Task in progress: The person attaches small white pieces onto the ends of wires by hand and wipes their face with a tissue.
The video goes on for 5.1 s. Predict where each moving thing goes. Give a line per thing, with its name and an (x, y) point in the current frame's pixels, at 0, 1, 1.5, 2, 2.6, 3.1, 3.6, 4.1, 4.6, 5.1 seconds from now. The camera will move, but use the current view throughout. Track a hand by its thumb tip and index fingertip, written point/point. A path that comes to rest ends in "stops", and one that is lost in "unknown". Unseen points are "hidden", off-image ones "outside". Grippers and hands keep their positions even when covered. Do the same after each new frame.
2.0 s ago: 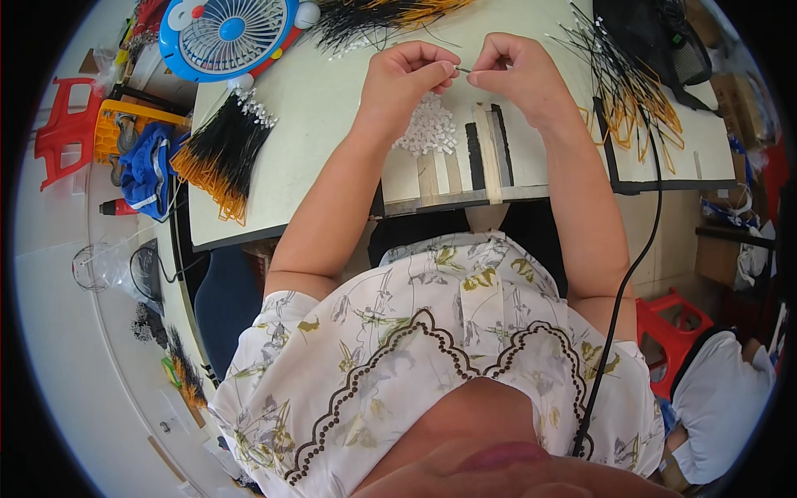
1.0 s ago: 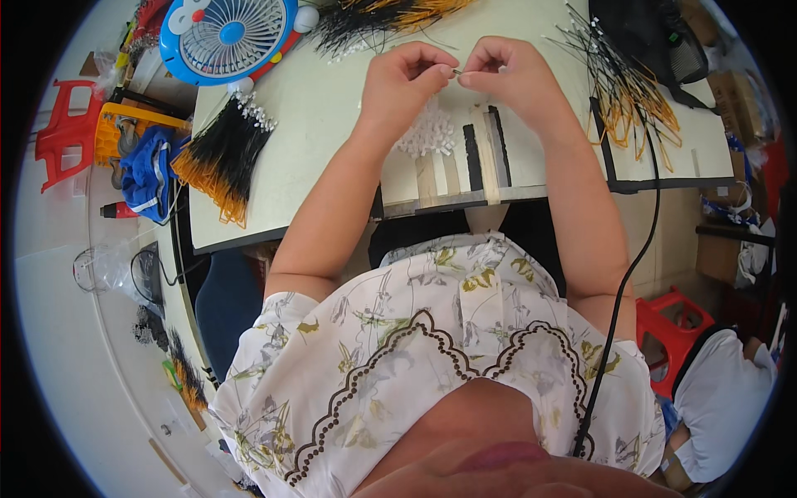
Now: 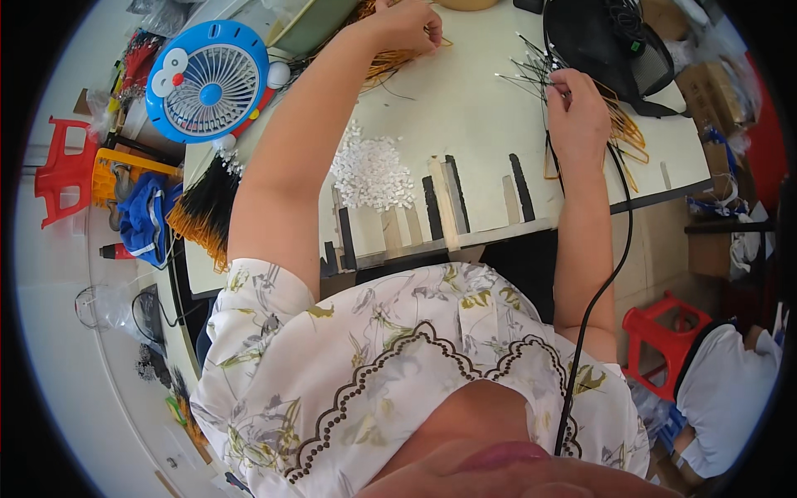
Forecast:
black and orange wire: (436, 42) (441, 107) (406, 104) (412, 108) (421, 104) (414, 110) (412, 109) (413, 110) (412, 111) (430, 116)
left hand: (427, 52)/(430, 49) (379, 122)/(375, 124) (380, 110)/(377, 97) (398, 119)/(394, 111) (393, 119)/(394, 112) (392, 112)/(396, 103) (391, 113)/(394, 105) (397, 116)/(399, 107) (391, 114)/(392, 106) (417, 126)/(417, 115)
right hand: (553, 89)/(556, 79) (497, 82)/(497, 76) (417, 104)/(422, 109) (417, 108)/(422, 109) (424, 108)/(433, 106) (419, 112)/(427, 110) (417, 112)/(423, 112) (417, 113)/(426, 113) (421, 98)/(419, 100) (428, 109)/(426, 113)

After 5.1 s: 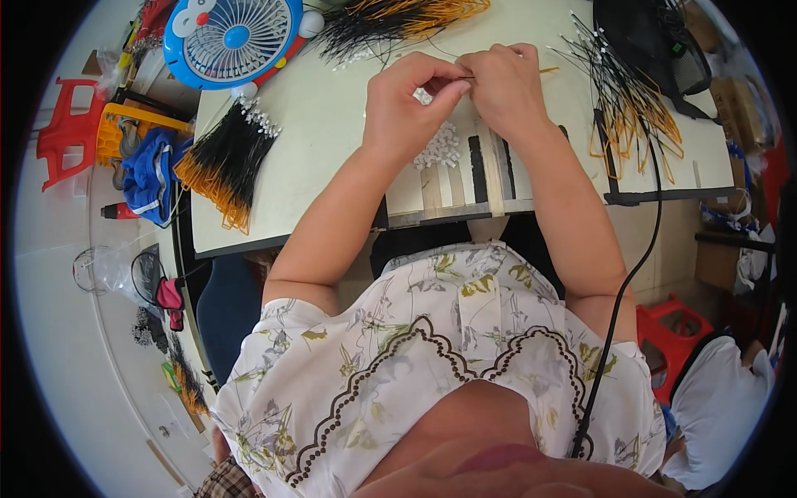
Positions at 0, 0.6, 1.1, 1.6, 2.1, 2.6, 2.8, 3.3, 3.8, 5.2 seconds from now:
black and orange wire: (471, 77) (473, 79) (459, 61) (453, 59) (459, 67) stops
small white plastic connector: hidden hidden hidden (434, 63) (439, 67) (439, 67) (444, 68) (451, 72) stops
left hand: (457, 84)/(459, 72) (448, 81)/(456, 53) (436, 66)/(437, 56) (429, 65)/(433, 54) (432, 68)/(440, 60) (432, 68)/(438, 58) (436, 69)/(443, 59) (444, 72)/(450, 62) stops
right hand: (468, 71)/(464, 76) (464, 69)/(468, 66) (459, 68)/(458, 59) (464, 63)/(467, 63) (468, 67)/(473, 72) (462, 66)/(464, 66) (463, 67)/(465, 69) (464, 66)/(471, 70) (467, 66)/(473, 68) (466, 70)/(470, 74)

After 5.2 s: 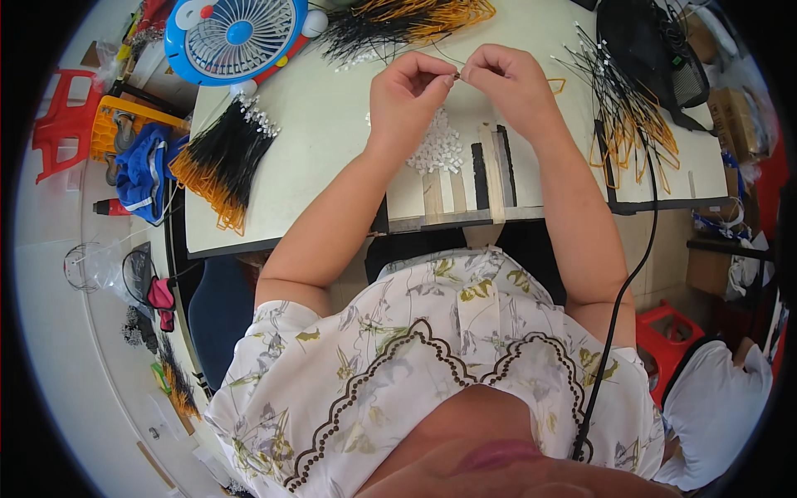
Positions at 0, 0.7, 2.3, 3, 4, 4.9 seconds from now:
black and orange wire: (462, 71) (446, 68) hidden hidden hidden hidden
black and orange wire: hidden hidden (535, 29) (446, 58) (452, 57) (456, 66)
small white plastic connector: (452, 77) (386, 54) hidden hidden hidden hidden
left hand: (450, 77)/(451, 70) (380, 53)/(379, 44) outside (437, 68)/(438, 71) (421, 66)/(424, 65) (434, 67)/(439, 62)
right hand: (468, 75)/(472, 80) (481, 77)/(486, 70) (598, 2)/(591, 3) (453, 61)/(452, 58) (453, 64)/(458, 59) (459, 72)/(464, 72)

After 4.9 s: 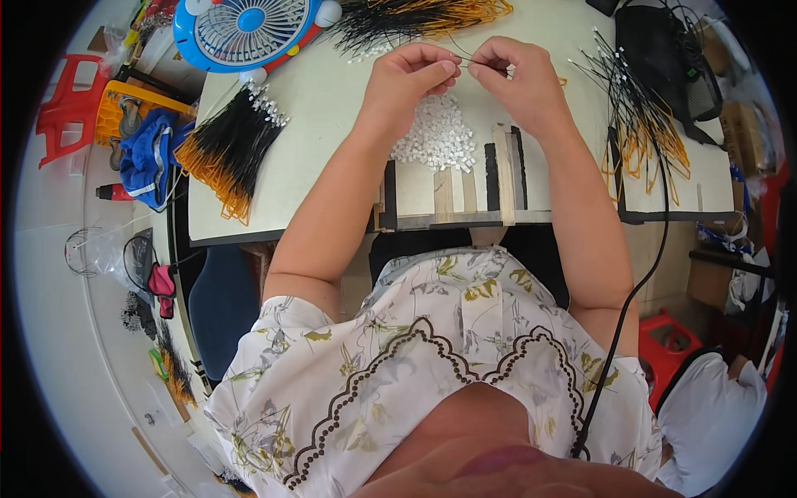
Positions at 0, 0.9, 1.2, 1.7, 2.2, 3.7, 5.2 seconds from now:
right hand: (474, 69)/(479, 69) (475, 66)/(482, 64) (475, 68)/(479, 66) (471, 69)/(477, 67) (484, 57)/(480, 52) (477, 66)/(479, 68) (475, 71)/(479, 74)

